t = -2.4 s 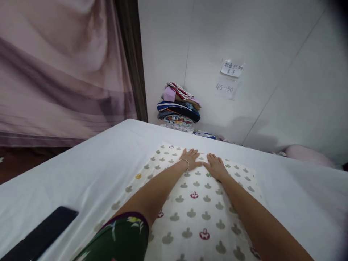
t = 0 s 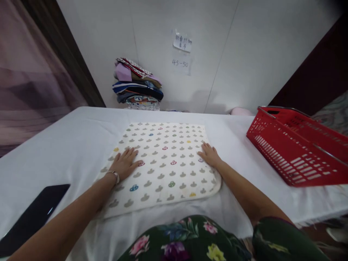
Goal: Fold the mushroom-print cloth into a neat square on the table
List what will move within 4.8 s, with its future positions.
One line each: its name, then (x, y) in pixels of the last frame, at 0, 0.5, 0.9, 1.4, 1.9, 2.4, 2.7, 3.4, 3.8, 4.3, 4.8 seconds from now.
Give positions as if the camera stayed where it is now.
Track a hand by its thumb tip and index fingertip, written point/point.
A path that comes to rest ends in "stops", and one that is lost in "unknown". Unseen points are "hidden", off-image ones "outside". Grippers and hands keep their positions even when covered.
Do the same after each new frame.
left hand: (139, 163)/(136, 153) (131, 207)/(133, 188) (126, 220)/(132, 198) (98, 223)/(110, 203) (86, 222)/(101, 199) (79, 225)/(98, 204) (111, 201)/(115, 185) (82, 228)/(96, 207) (77, 226)/(98, 204) (93, 205)/(101, 190) (119, 180)/(120, 169)
right hand: (200, 153)/(202, 146) (227, 173)/(224, 170) (217, 192)/(210, 183) (213, 200)/(205, 185) (220, 191)/(208, 184) (222, 191)/(211, 185) (201, 193)/(194, 180) (220, 195)/(209, 188) (219, 192)/(209, 187) (215, 189)/(207, 184) (195, 173)/(195, 162)

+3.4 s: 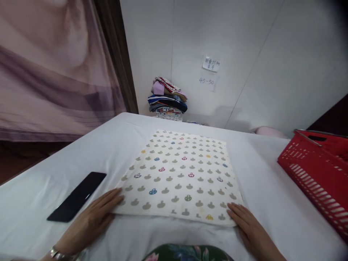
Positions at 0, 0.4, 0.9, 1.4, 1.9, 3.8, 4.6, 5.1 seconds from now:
left hand: (111, 213)/(123, 197) (108, 209)/(124, 195) (122, 195)/(129, 183) (143, 178)/(145, 168) (154, 165)/(153, 156) (164, 137)/(162, 133) (157, 184)/(156, 171) (230, 233)/(231, 215)
right hand: (241, 225)/(228, 212) (241, 221)/(228, 210) (236, 215)/(226, 206) (214, 190)/(215, 177) (213, 170)/(217, 162) (217, 149)/(220, 145) (238, 205)/(241, 192) (238, 199)/(240, 183)

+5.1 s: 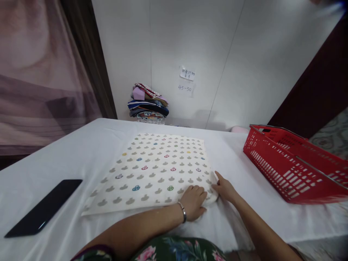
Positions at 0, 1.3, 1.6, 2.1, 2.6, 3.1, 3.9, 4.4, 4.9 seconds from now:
white mushroom-print cloth: (162, 165) (161, 165) (166, 153) (169, 140) (174, 108) (177, 143) (179, 160) (180, 158) (179, 157)
left hand: (207, 211)/(207, 197) (200, 187)/(204, 185) (181, 164)/(181, 167) (107, 96)/(110, 88) (133, 53)/(130, 57) (139, 152)/(144, 151) (136, 187)/(147, 180) (150, 187)/(154, 184) (167, 183)/(168, 184)
right hand: (214, 185)/(215, 172) (201, 143)/(199, 143) (215, 137)/(215, 133) unknown

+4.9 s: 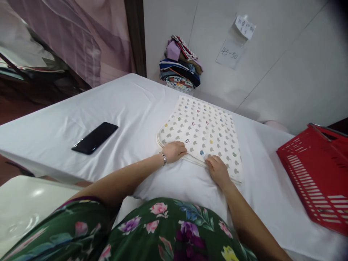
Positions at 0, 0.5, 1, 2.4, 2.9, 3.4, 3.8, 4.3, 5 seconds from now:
left hand: (187, 153)/(186, 154) (185, 157)/(183, 157) (185, 155)/(184, 156) (185, 161)/(185, 155) (184, 151)/(185, 150) (182, 152)/(182, 154) (187, 158)/(188, 158) (193, 163)/(193, 164) (194, 167)/(194, 164)
right hand: (208, 161)/(205, 162) (209, 166)/(205, 164) (209, 164)/(205, 163) (207, 167)/(204, 163) (212, 161)/(209, 158) (215, 165)/(206, 161) (213, 162)/(208, 159) (212, 163)/(207, 158) (210, 165)/(205, 160)

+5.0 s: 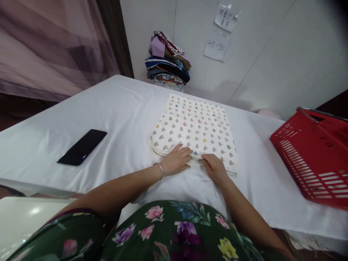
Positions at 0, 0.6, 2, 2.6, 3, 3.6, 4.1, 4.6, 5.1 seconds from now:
left hand: (190, 164)/(190, 161) (203, 167)/(201, 165) (212, 163)/(211, 166) (211, 170)/(210, 171) stops
right hand: (205, 161)/(200, 156) (227, 165)/(222, 159) (231, 172)/(229, 167) (238, 179)/(232, 174) (239, 180)/(235, 177) (246, 173)/(243, 180) (242, 171)/(242, 176) (237, 174)/(242, 180) (239, 174)/(242, 176)

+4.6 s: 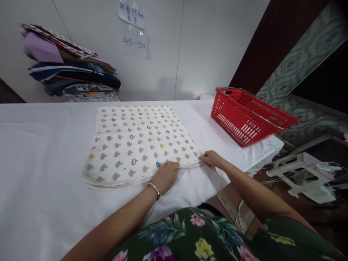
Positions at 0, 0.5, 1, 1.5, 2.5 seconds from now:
right hand: (199, 159)/(204, 161) (200, 158)/(203, 159) (200, 156)/(201, 156) (202, 152)/(201, 146) (186, 173)/(180, 165)

